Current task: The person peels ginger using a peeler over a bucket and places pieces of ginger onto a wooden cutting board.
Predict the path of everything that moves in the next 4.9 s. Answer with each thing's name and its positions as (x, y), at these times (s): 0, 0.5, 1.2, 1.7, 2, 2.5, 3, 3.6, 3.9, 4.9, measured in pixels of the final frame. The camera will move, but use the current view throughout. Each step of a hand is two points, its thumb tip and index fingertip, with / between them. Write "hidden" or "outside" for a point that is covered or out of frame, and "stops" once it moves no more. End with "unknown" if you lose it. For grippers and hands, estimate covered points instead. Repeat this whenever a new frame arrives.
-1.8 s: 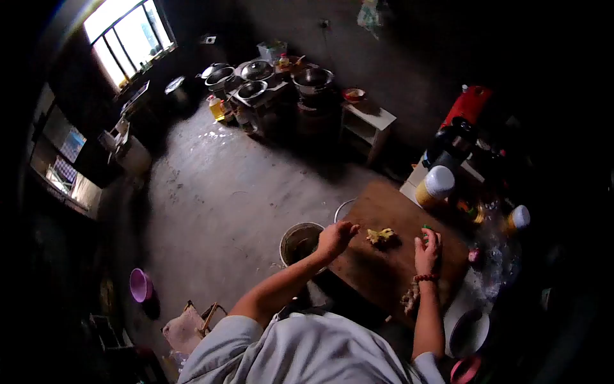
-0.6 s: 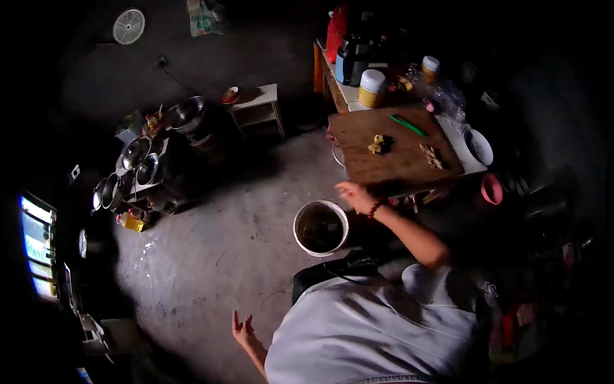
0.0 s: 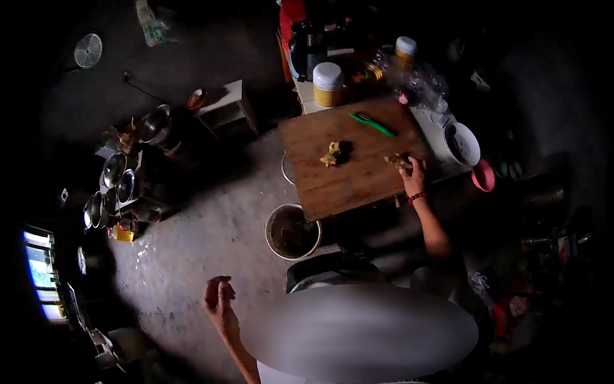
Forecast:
green peeler: (372, 124) (372, 124) (372, 124) (372, 124) (372, 124) (372, 124) (372, 124) (372, 124) (361, 121) (264, 275)
knobby ginger root: (399, 161) (396, 163) (343, 177) (319, 198) (330, 199) (377, 172) (387, 166) (355, 179) (331, 190) (270, 274)
small unpeeled ginger piece: hidden hidden hidden hidden hidden (343, 176) (393, 141) hidden hidden (387, 150)
left hand: (224, 283)/(227, 281) (290, 342)/(291, 299) (269, 261)/(272, 233) (310, 208)/(313, 207) (310, 206)/(320, 205) (340, 185)/(340, 181) (376, 163)/(372, 163) (385, 180)/(379, 164) (326, 198)/(329, 187) (275, 279)/(275, 273)
right hand: (400, 170)/(408, 158) (397, 170)/(405, 162) (349, 173)/(349, 165) (318, 195)/(317, 195) (332, 179)/(329, 195) (374, 166)/(375, 159) (394, 141)/(393, 137) (388, 129)/(390, 116) (370, 128)/(372, 122) (280, 267)/(278, 262)

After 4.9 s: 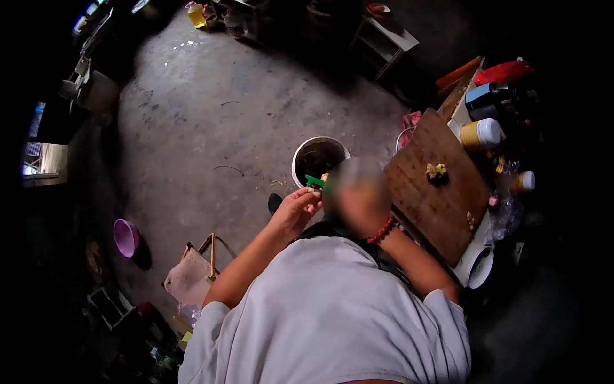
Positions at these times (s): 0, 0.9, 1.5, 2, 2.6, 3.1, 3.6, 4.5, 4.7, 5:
green peeler: (318, 182) (346, 159) (333, 180) (355, 170) (350, 173) (343, 179) (347, 180) (341, 183) (333, 191) (331, 186)
knobby ginger root: (319, 186) (323, 187) (329, 189) (335, 192) (336, 178) (335, 189) (334, 201) (332, 197) stops
left hand: (315, 193)/(319, 189) (315, 191)/(320, 189) (322, 190)/(327, 190) (322, 197)/(327, 193) (334, 178)/(336, 163) (338, 196)/(341, 178) (338, 209)/(342, 190) (334, 205)/(334, 194) stops
right hand: (340, 194)/(343, 189) (355, 181)/(361, 181) (352, 194)/(353, 187) (364, 187)/(365, 180) (341, 189)/(351, 190) (356, 193)/(359, 186) (365, 196)/(371, 194) (354, 202)/(360, 199) (348, 205)/(355, 204) (350, 201)/(357, 198)

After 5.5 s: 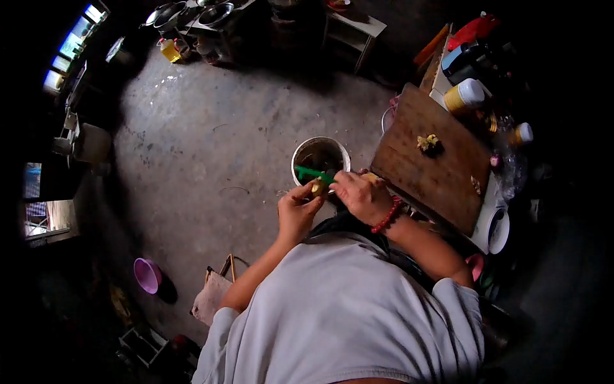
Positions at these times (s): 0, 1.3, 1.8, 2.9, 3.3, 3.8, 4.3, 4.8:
green peeler: (318, 175) (324, 150) (331, 161) (385, 144) (411, 153) (447, 153) (352, 171) (327, 181)
knobby ginger root: (318, 187) (316, 183) (324, 183) (341, 172) (356, 175) (352, 171) (337, 178) (320, 187)
partly peeled ginger chunk: hidden hidden hidden hidden (383, 167) (444, 166) stops
left hand: (322, 196)/(318, 181) (311, 184)/(322, 177) (319, 181)/(333, 183) (326, 164)/(338, 163) (349, 170)/(357, 169) (350, 178)/(354, 161) (332, 172)/(337, 166) (317, 176)/(323, 173)
right hand: (336, 186)/(339, 180) (349, 166)/(352, 161) (332, 179)/(332, 172) (364, 161)/(357, 158) (398, 159)/(389, 159) (448, 160)/(448, 157) (363, 183)/(366, 173) (343, 192)/(346, 184)

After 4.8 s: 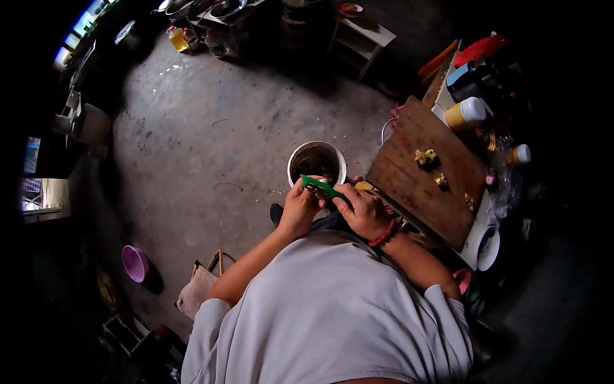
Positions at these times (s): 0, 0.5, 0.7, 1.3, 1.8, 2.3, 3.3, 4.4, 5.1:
green peeler: (324, 188) (323, 169) (321, 172) (316, 179) (318, 188) (320, 178) (321, 174) (335, 188) (349, 172)
knobby ginger root: (317, 193) (314, 187) (318, 189) (318, 189) (319, 196) (317, 191) (318, 186) (325, 190) (328, 186)
left hand: (314, 182)/(320, 179) (301, 177)/(310, 178) (306, 178)/(315, 179) (314, 182)/(321, 181) (321, 191)/(323, 182) (315, 184)/(318, 182) (312, 179)/(320, 179) (328, 194)/(337, 184) (326, 192)/(334, 180)
right hand: (339, 200)/(342, 192) (350, 188)/(354, 180) (345, 190)/(349, 182) (347, 191)/(349, 186) (343, 198)/(345, 193) (345, 191)/(347, 186) (343, 187)/(345, 180) (356, 196)/(355, 188) (363, 189)/(365, 181)

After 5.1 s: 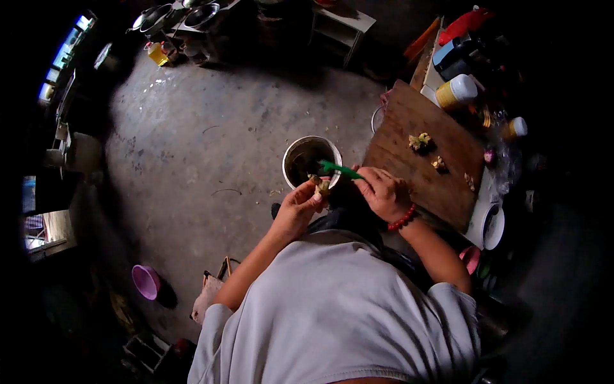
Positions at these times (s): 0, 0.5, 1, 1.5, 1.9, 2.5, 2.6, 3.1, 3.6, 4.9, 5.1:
green peeler: (341, 170) (336, 164) (335, 168) (320, 185) (320, 194) (317, 185) (317, 181) (315, 181) (321, 166) (314, 187) (312, 190)
knobby ginger root: (320, 186) (322, 195) (323, 182) (319, 196) (316, 198) (314, 195) (314, 194) (315, 190) (320, 187) (314, 187) (316, 191)
left hand: (320, 193)/(326, 180) (315, 185)/(331, 198) (316, 180)/(328, 178) (321, 193)/(329, 191) (319, 200)/(328, 202) (319, 197)/(322, 197) (318, 195)/(321, 197) (317, 192)/(323, 196) (317, 190)/(319, 180) (312, 189)/(319, 187) (315, 194)/(322, 193)
right hand: (358, 185)/(358, 177) (338, 185)/(336, 180) (333, 186)/(339, 176) (340, 193)/(340, 184) (341, 199)/(341, 193) (338, 196)/(339, 190) (337, 196)/(339, 190) (339, 183)/(341, 177) (327, 184)/(329, 176) (335, 194)/(334, 184) (336, 197)/(334, 188)

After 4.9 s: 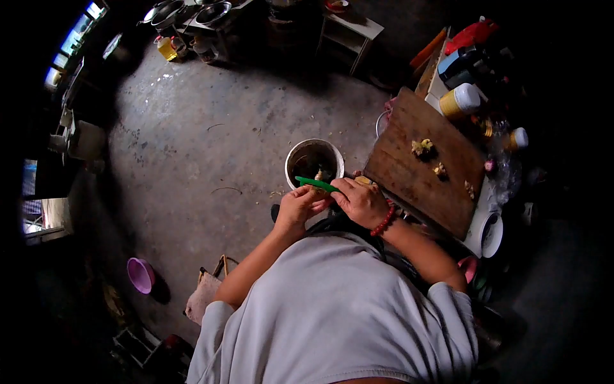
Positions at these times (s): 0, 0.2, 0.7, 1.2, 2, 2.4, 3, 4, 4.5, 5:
green peeler: (318, 184) (316, 186) (331, 168) (317, 181) (332, 172) (326, 170) (320, 188) (327, 174) (318, 184) (315, 188)
knobby ginger root: (318, 185) (319, 189) (312, 184) (308, 190) (314, 192) (320, 196) (314, 197) (316, 191) (311, 192) (306, 196)
left hand: (315, 187)/(321, 185) (318, 192)/(324, 192) (314, 192)/(317, 190) (312, 198)/(311, 195) (314, 204)/(310, 196) (320, 203)/(320, 192) (308, 192)/(317, 193) (314, 198)/(319, 190) (309, 191)/(314, 187) (310, 197)/(311, 194)

